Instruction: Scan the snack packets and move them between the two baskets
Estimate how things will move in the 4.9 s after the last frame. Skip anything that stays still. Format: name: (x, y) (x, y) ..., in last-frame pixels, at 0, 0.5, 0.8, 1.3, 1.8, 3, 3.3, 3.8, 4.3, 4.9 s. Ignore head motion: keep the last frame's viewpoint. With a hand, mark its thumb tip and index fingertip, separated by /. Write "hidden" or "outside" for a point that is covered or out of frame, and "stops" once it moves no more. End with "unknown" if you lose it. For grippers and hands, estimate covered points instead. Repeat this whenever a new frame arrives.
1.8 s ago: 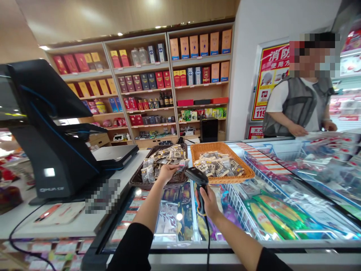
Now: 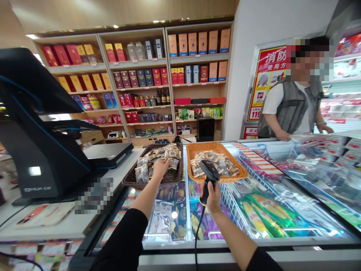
black and yellow barcode scanner: (209, 177) (209, 177) (197, 180) (193, 182) (223, 173) (212, 174) (210, 175) (200, 179) (202, 178) (211, 175)
small clear snack packet: (173, 163) (172, 164) (172, 159) (174, 160) (201, 171) hidden hidden hidden hidden hidden
small clear snack packet: hidden hidden hidden hidden hidden (172, 151) (174, 150) (179, 157) (178, 157) hidden
left hand: (169, 159)/(170, 166) (174, 165)/(172, 165) (171, 159)/(171, 159) (172, 161)/(172, 159) (198, 172)/(203, 172) (171, 161)/(172, 154) (172, 152)/(173, 155) (179, 160)/(174, 161) (178, 159)/(174, 161) (171, 169)/(174, 162)
right hand: (209, 182)/(206, 184) (208, 181)/(205, 185) (195, 188)/(196, 190) (192, 190)/(193, 194) (223, 177)/(218, 180) (211, 179)/(208, 182) (209, 180)/(206, 185) (199, 185)/(199, 188) (201, 183)/(201, 188) (210, 180)/(208, 184)

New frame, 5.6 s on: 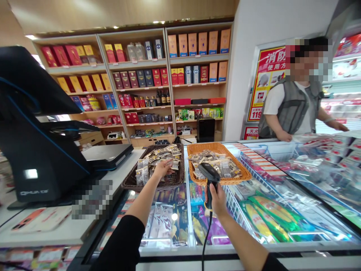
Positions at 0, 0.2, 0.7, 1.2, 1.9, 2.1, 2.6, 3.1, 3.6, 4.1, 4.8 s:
black and yellow barcode scanner: (210, 178) (206, 180) (205, 181) (192, 185) (218, 177) (215, 178) (210, 179) (208, 180) (194, 185) (197, 183) (212, 179)
small clear snack packet: (173, 164) (175, 166) (174, 167) (172, 163) (200, 163) hidden hidden hidden hidden hidden hidden
left hand: (174, 163)/(174, 159) (176, 168)/(171, 159) (176, 171)/(175, 164) (174, 167)/(172, 162) (199, 167)/(196, 160) (175, 166)/(175, 163) (168, 170)/(168, 166) (172, 169)/(166, 169) (171, 164)/(166, 170) (170, 162)/(166, 167) (171, 166)/(170, 163)
right hand: (211, 184)/(208, 188) (206, 187)/(205, 191) (205, 188)/(203, 191) (193, 194)/(192, 193) (219, 181)/(215, 185) (215, 182)/(212, 187) (211, 183)/(208, 188) (207, 185)/(206, 190) (195, 195)/(194, 194) (197, 191)/(197, 195) (212, 183)/(209, 187)

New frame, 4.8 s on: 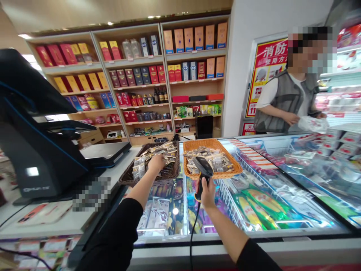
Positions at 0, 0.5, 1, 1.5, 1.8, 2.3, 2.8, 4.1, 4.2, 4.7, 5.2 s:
black and yellow barcode scanner: (204, 173) (199, 176) (188, 181) (186, 180) (189, 179) (193, 177) (214, 172) (199, 177) (199, 178) (185, 180) (181, 181)
small clear snack packet: hidden (165, 166) (169, 165) (168, 165) (168, 165) (166, 160) (200, 156) hidden hidden hidden hidden
small clear snack packet: hidden hidden hidden hidden hidden hidden hidden (153, 166) (155, 166) (160, 164) (163, 163)
left hand: (166, 163)/(165, 160) (163, 170)/(161, 165) (167, 169)/(164, 167) (168, 171)/(163, 169) (168, 171)/(163, 168) (165, 164)/(162, 163) (200, 159)/(200, 150) (153, 155)/(155, 158) (156, 156)/(156, 157) (161, 159)/(161, 158) (162, 160)/(162, 158)
right hand: (203, 178)/(201, 181) (199, 180)/(197, 184) (188, 184)/(186, 188) (187, 183)/(185, 188) (189, 182)/(187, 186) (193, 180)/(191, 185) (215, 174)/(212, 177) (198, 180)/(196, 185) (198, 180)/(196, 184) (184, 189)/(184, 192) (181, 190)/(181, 188)

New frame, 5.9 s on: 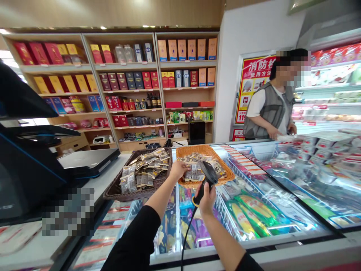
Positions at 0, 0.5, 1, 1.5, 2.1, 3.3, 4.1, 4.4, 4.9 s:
black and yellow barcode scanner: (207, 178) (194, 182) (183, 188) (178, 191) (198, 182) (183, 187) (195, 182) (210, 177) (188, 186)
small clear snack packet: hidden hidden (145, 165) (157, 171) (173, 160) hidden hidden hidden hidden
small clear snack packet: hidden hidden hidden hidden hidden (162, 167) (167, 163) (192, 165) hidden
left hand: (192, 170)/(189, 170) (155, 170)/(148, 170) (143, 168)/(140, 171) (156, 174)/(150, 174) (171, 163)/(168, 164) (162, 169)/(158, 172) (168, 167)/(169, 165) (191, 171)/(192, 169) (154, 174)/(151, 173)
right hand: (207, 182)/(203, 186) (193, 187)/(191, 191) (182, 196)/(182, 201) (177, 200)/(177, 201) (198, 186)/(196, 190) (183, 195)/(183, 197) (195, 187)/(193, 191) (211, 181)/(207, 185) (188, 190)/(187, 195)

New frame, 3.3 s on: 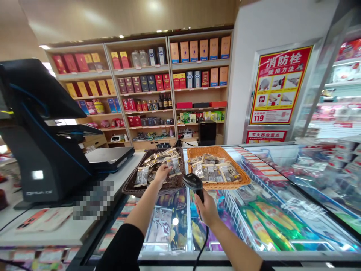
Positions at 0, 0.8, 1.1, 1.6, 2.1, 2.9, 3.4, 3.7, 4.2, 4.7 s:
black and yellow barcode scanner: (195, 187) (208, 183) (224, 178) (200, 186) (196, 189) (188, 192) (190, 192) (214, 181) (203, 184) (197, 186)
small clear snack packet: (174, 166) (180, 162) (204, 166) hidden hidden hidden hidden hidden hidden hidden
small clear snack packet: hidden hidden hidden hidden (163, 177) (165, 170) (165, 168) (184, 158) hidden hidden
small clear snack packet: hidden hidden hidden hidden hidden hidden hidden (144, 178) (143, 168) (167, 164)
left hand: (174, 167)/(170, 170) (180, 166)/(181, 164) (203, 171)/(204, 169) (166, 172)/(163, 171) (161, 179)/(155, 173) (162, 169)/(159, 169) (161, 169)/(157, 168) (180, 159)/(178, 158) (148, 170)/(146, 167) (166, 161)/(166, 159)
right hand: (196, 194)/(195, 196) (208, 188)/(205, 192) (225, 183)/(220, 186) (201, 190)/(199, 195) (197, 195)/(196, 198) (188, 201)/(189, 203) (190, 200)/(190, 203) (214, 185)/(211, 189) (203, 189)/(201, 194) (197, 193)/(196, 197)

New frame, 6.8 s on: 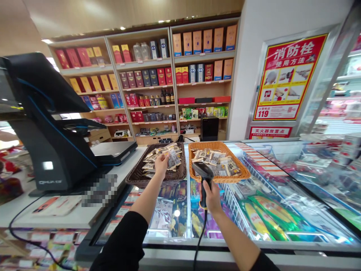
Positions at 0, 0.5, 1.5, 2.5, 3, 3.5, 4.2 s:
black and yellow barcode scanner: (204, 177) (221, 173) (203, 179) (196, 179) (195, 179) (215, 175) (213, 174)
small clear snack packet: (174, 158) (205, 155) hidden hidden hidden hidden hidden
small clear snack packet: hidden hidden (165, 161) (179, 158) (178, 161) (195, 163) hidden
left hand: (171, 154)/(170, 154) (209, 159)/(202, 157) (163, 167)/(170, 162) (180, 158)/(179, 156) (179, 159)/(178, 157) (192, 163)/(191, 162) (186, 152)/(184, 151)
right hand: (204, 181)/(203, 186) (222, 176)/(216, 179) (203, 183)/(201, 189) (196, 188)/(195, 187) (194, 189)/(194, 188) (214, 178)/(211, 182) (213, 177)/(210, 182)

